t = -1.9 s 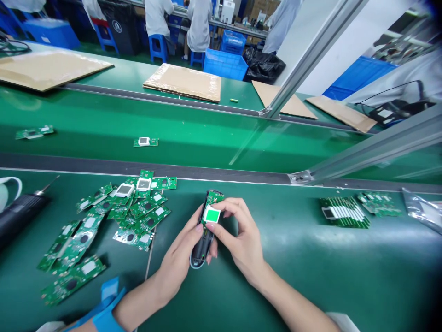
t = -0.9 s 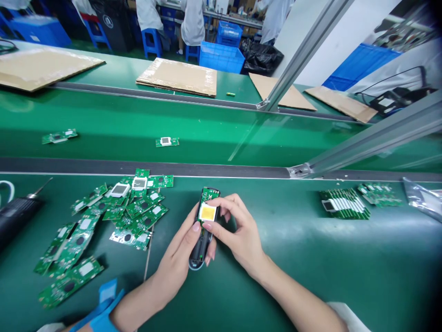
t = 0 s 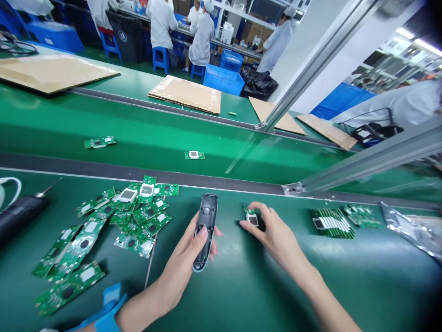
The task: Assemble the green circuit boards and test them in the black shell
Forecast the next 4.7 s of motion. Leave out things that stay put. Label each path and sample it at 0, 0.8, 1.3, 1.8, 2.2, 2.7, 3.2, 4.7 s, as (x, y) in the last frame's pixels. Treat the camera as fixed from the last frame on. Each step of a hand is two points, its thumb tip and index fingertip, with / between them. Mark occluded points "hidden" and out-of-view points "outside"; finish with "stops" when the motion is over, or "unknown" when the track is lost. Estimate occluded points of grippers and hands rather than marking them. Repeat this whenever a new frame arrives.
black plastic shell: (204, 231) (195, 222) (195, 222) (197, 242) (197, 244) (198, 244) (206, 234) (192, 219)
green circuit board with display: (195, 155) (211, 226) (215, 209) (208, 216) (207, 214) (209, 215) (221, 218) hidden
green circuit board with display: (100, 142) (100, 142) (100, 142) (100, 142) (100, 142) (100, 142) (100, 142) (218, 218)
left hand: (206, 223)/(217, 225) (205, 219)/(206, 212) (204, 221)/(205, 210) (198, 217)/(211, 215) (199, 218)/(209, 213) (200, 220)/(212, 216) (205, 231)/(208, 214) (209, 228)/(197, 206)
right hand: (243, 213)/(249, 207) (220, 229)/(212, 220) (213, 221)/(215, 206) (208, 224)/(207, 210) (207, 224)/(205, 208) (207, 226)/(205, 210) (209, 226)/(217, 217) (219, 206)/(226, 215)

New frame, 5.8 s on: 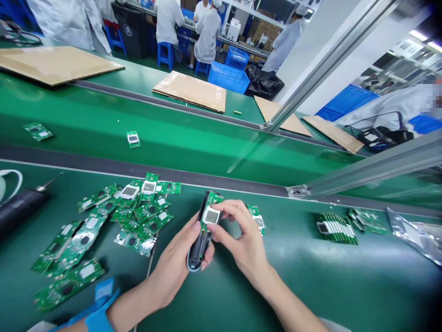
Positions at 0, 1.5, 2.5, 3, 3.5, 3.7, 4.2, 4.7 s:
black plastic shell: (199, 243) (203, 234) (197, 224) (200, 232) (203, 239) (207, 237) (204, 241) (202, 243)
green circuit board with display: (211, 215) (217, 215) hidden hidden (260, 220) stops
green circuit board with display: (133, 139) (133, 139) (198, 146) (245, 177) (228, 219) (233, 214) (223, 216) (222, 216)
left hand: (202, 217)/(215, 219) (206, 227)/(208, 211) (198, 214)/(203, 214) unknown
right hand: (211, 224)/(211, 210) (208, 227)/(214, 213) (193, 152)/(202, 145) (227, 177)/(226, 163) (215, 227)/(217, 212) (219, 223)/(223, 209) (216, 225)/(217, 212) (215, 226)/(216, 209)

